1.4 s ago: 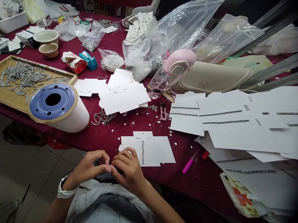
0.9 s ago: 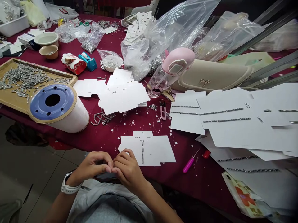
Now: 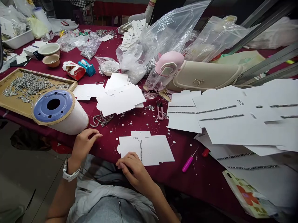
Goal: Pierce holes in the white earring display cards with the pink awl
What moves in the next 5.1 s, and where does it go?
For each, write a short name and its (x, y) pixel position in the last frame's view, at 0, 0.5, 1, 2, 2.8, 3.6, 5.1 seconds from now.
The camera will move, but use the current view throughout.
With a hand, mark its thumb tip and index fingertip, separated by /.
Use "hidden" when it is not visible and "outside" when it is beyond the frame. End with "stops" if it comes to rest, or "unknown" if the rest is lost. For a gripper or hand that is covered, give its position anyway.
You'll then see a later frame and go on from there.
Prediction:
white earring display card: (145, 149) (145, 149) (145, 149) (145, 149) (145, 148) (147, 148) (152, 138)
left hand: (100, 135)/(99, 136) (95, 129)/(97, 128) (123, 157)/(128, 156) (145, 159)/(152, 155) (143, 140)/(140, 130) (146, 141)/(148, 133) (145, 136)/(143, 136)
right hand: (121, 164)/(116, 166) (127, 164)/(125, 162) (131, 171)/(135, 159) (147, 160)/(144, 161) (152, 141)/(149, 140) (151, 139)/(154, 128) (152, 138)/(160, 140)

